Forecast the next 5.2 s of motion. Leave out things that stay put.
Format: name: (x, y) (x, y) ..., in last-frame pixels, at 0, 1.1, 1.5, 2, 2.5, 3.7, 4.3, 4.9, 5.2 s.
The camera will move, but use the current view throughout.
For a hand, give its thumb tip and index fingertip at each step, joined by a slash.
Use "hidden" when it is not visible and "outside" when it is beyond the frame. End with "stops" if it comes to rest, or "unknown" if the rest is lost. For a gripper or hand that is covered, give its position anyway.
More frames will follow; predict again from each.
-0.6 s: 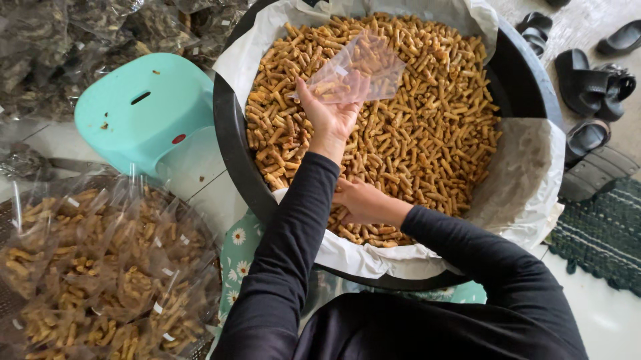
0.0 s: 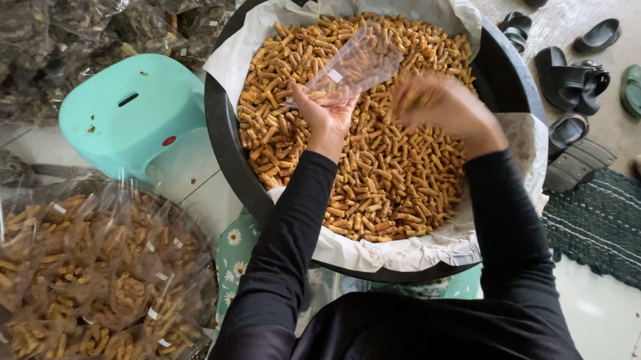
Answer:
clear plastic snack bag: (349, 68) (337, 75) (313, 76) (197, 129) outside outside outside outside hidden
clear plastic snack bag: hidden hidden hidden hidden hidden hidden hidden (409, 273) (357, 68)
handful of fried snack sticks: (419, 99) (340, 85) (309, 69) (191, 151) outside hidden hidden hidden hidden
left hand: (290, 85)/(320, 73) (307, 61)/(321, 56) (333, 76)/(298, 54) (148, 137)/(165, 131) outside (226, 290)/(218, 273) (310, 273)/(310, 259) (328, 269)/(332, 255) (346, 81)/(343, 72)
right hand: (404, 119)/(403, 113) (407, 97)/(408, 94) (397, 101)/(399, 97) (398, 104)/(400, 103) (384, 113)/(388, 113) (390, 131)/(391, 120) (391, 120)/(393, 110) (392, 120)/(394, 109) (410, 98)/(415, 89)

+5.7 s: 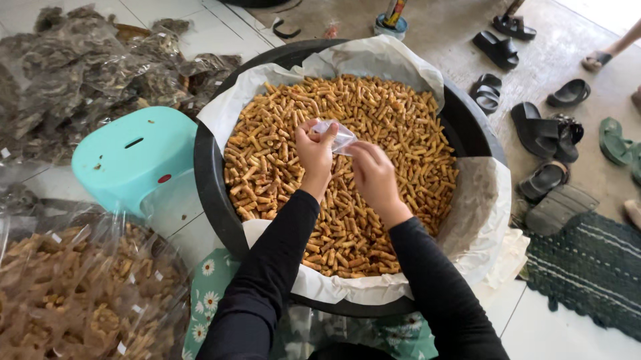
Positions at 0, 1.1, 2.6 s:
clear plastic snack bag: (335, 137) (359, 148) (315, 115)
left hand: (336, 122)/(319, 117) (369, 138)/(346, 125) (262, 129)/(298, 115)
right hand: (358, 159)/(351, 147) (357, 151)/(351, 135) (317, 195)/(315, 180)

